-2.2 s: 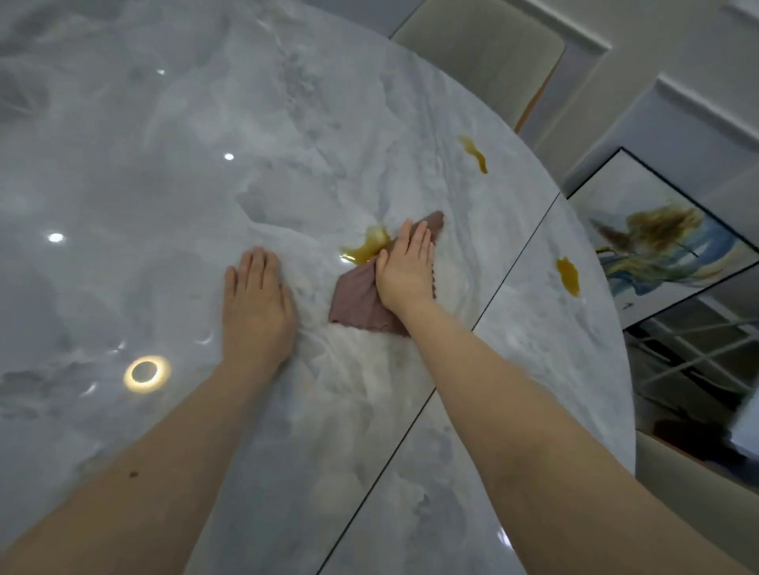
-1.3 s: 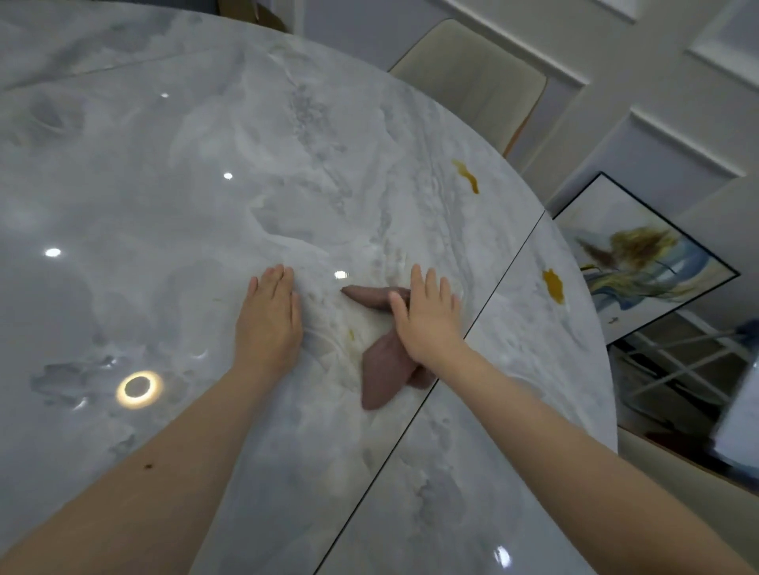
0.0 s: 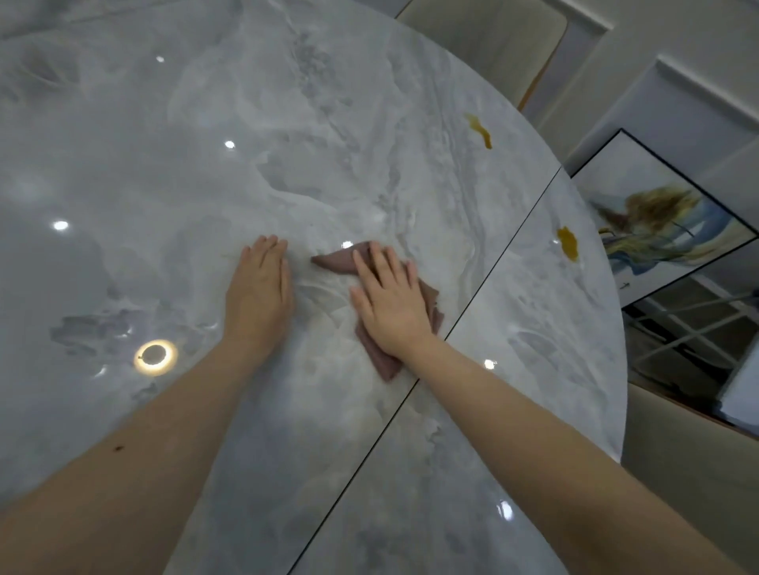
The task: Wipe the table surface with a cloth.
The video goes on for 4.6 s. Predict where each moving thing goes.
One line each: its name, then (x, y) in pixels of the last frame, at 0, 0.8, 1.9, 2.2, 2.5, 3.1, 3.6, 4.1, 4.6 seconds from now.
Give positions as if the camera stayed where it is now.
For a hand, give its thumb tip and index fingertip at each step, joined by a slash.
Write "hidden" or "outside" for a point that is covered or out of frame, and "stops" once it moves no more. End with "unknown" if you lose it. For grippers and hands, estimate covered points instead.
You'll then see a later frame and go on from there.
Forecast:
mauve cleaning cloth: (382, 308) (385, 219) (511, 564) outside outside outside outside (723, 185) (593, 106)
left hand: (279, 263)/(277, 246) (310, 264)/(305, 247) (473, 492)/(483, 476) outside outside outside outside (694, 162)/(696, 166) (579, 118)/(573, 116)
right hand: (355, 286)/(359, 256) (362, 200)/(372, 175) (530, 520)/(548, 485) outside outside outside outside (733, 175)/(713, 177) (599, 80)/(587, 85)

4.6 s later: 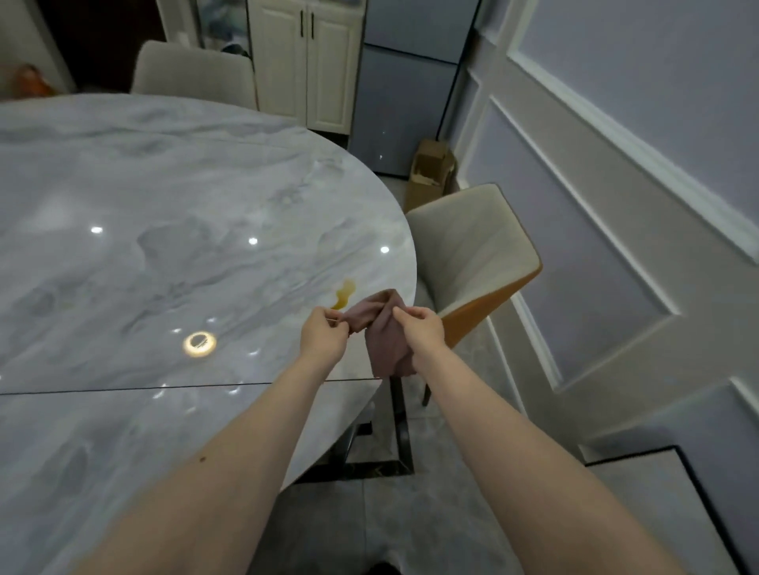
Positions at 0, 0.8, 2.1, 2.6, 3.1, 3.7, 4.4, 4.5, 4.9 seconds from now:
mauve cleaning cloth: (382, 330) (360, 284) (360, 295) (331, 262) (360, 278) (336, 335) (281, 414) (272, 416) (260, 442)
left hand: (343, 326)/(342, 321) (280, 301)/(271, 292) (304, 281)/(293, 267) (303, 279)/(292, 265) (293, 300)/(282, 290) (221, 374)/(210, 364) (157, 456)/(148, 436) (155, 455)/(147, 435) (148, 459)/(144, 434)
right hand: (394, 308)/(400, 310) (353, 271)/(353, 255) (349, 288)/(344, 270) (320, 259)/(318, 242) (348, 271)/(347, 253) (321, 331)/(315, 310) (259, 416)/(268, 388) (248, 418)/(260, 393) (244, 453)/(227, 421)

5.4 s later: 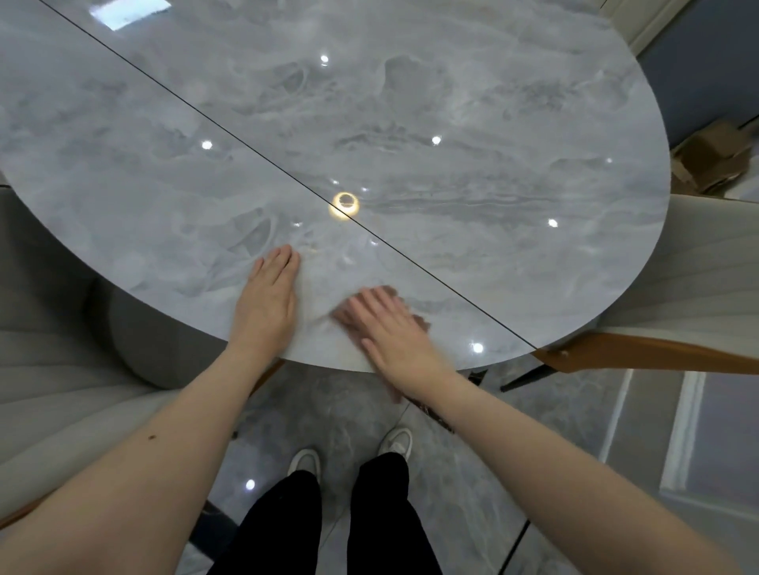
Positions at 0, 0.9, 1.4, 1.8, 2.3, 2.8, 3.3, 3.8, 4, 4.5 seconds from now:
mauve cleaning cloth: (379, 330) (388, 313) (416, 360) (449, 340) (352, 344) (423, 310) (438, 347) (567, 348) (674, 346) outside
left hand: (288, 283)/(289, 257) (289, 283)/(290, 257) (288, 284)/(290, 255) (285, 285)/(289, 255) (288, 284)/(291, 257) (288, 287)/(289, 258) (288, 283)/(289, 243) (527, 312)/(538, 284) (659, 321)/(662, 293) outside
right hand: (367, 336)/(357, 297) (367, 314)/(375, 275) (430, 370)/(406, 349) (441, 338)/(441, 304) (334, 368)/(310, 333) (404, 315)/(400, 273) (443, 361)/(410, 333) (588, 339)/(587, 323) (705, 338)/(702, 325) outside

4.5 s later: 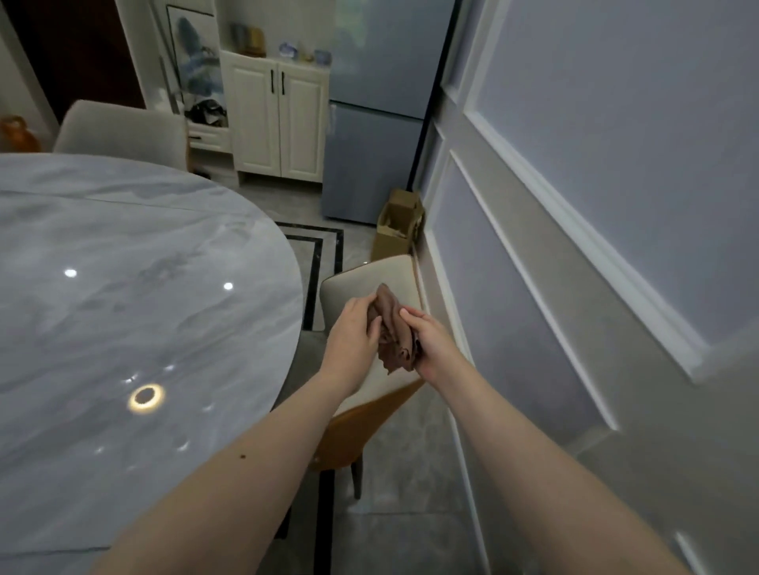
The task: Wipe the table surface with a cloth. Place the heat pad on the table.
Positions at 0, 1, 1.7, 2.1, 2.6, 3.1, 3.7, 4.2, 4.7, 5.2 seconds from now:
mauve cleaning cloth: (394, 331) (405, 191) (315, 173) (320, 145) (300, 108) (291, 78) (275, 43) (289, 38) (310, 45) (316, 51)
left hand: (379, 315)/(381, 293) (388, 193)/(388, 194) (302, 171)/(300, 175) (311, 133)/(316, 151) (285, 113)/(291, 116) (279, 80)/(281, 81) (275, 46)/(274, 52) (288, 48)/(290, 46) (310, 53)/(311, 51) (315, 60)/(319, 63)
right hand: (398, 313)/(390, 310) (393, 192)/(385, 196) (303, 172)/(293, 177) (308, 149)/(299, 152) (293, 111)/(291, 113) (291, 87)/(289, 86) (281, 45)/(279, 50) (298, 51)/(301, 54) (319, 55)/(322, 54) (323, 59)/(324, 59)

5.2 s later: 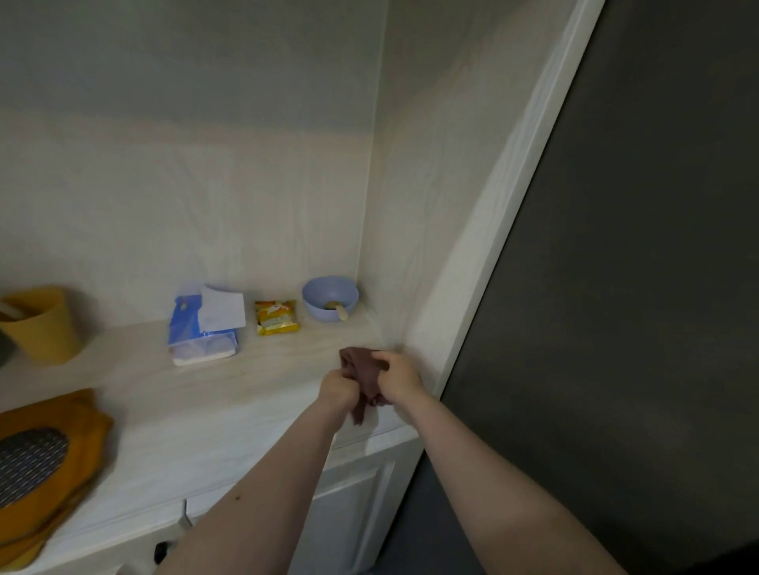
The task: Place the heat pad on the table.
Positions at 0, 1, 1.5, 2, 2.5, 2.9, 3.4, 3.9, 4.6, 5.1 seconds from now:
mauve cleaning cloth: (364, 377) (350, 389) (350, 389) (350, 389) (350, 389) (350, 389) hidden hidden hidden hidden
octagonal wooden heat pad with mesh center: (24, 465) (15, 467) (27, 465) (43, 470) (7, 523) outside hidden hidden hidden hidden
stack of square and round wooden heat pads: (30, 504) outside (9, 503) (22, 510) outside outside hidden hidden hidden hidden
left hand: (351, 390)/(364, 386) outside outside outside outside unknown
right hand: (378, 370)/(370, 353) (79, 450)/(85, 426) (50, 451)/(78, 424) (45, 458)/(87, 423) (38, 485)/(67, 455) outside unknown

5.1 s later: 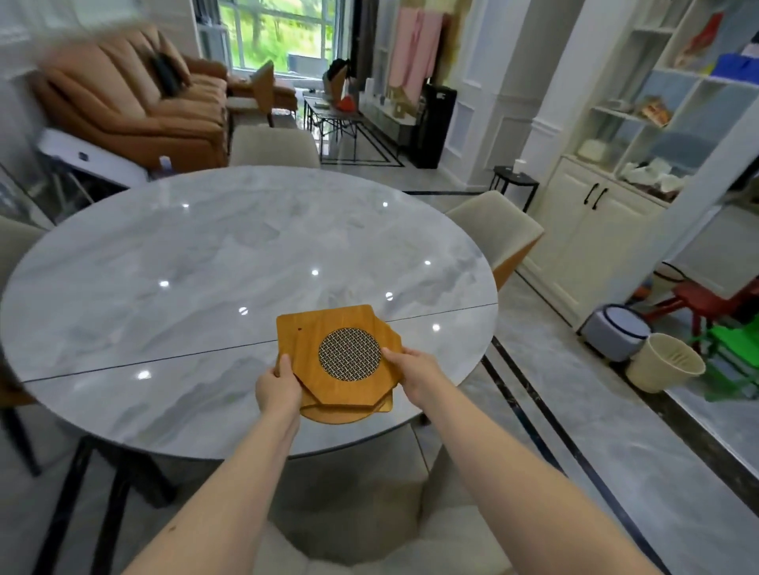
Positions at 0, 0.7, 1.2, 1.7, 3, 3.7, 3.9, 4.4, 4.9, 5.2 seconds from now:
octagonal wooden heat pad with mesh center: (349, 353) (339, 335) (337, 359) (324, 372) stops
stack of square and round wooden heat pads: (332, 370) (259, 347) (228, 362) (227, 359) (238, 357) (238, 357) (238, 359) (242, 360) (245, 362) (260, 359)
left hand: (281, 354)/(290, 365) (222, 363)/(230, 376) (185, 382)/(189, 395) (183, 379)/(189, 391) (193, 374)/(204, 386) (194, 375)/(205, 385) (193, 376)/(205, 387) (197, 377)/(208, 386) (199, 380)/(213, 390) (213, 374)/(229, 385)
right hand: (380, 353)/(387, 351) (368, 322)/(367, 323) (362, 345)/(364, 348) (349, 354)/(356, 358) (348, 350)/(362, 363) (351, 356)/(369, 368) (351, 356)/(369, 368) (351, 354)/(369, 361) (358, 353)/(359, 353) (335, 343)/(330, 358)

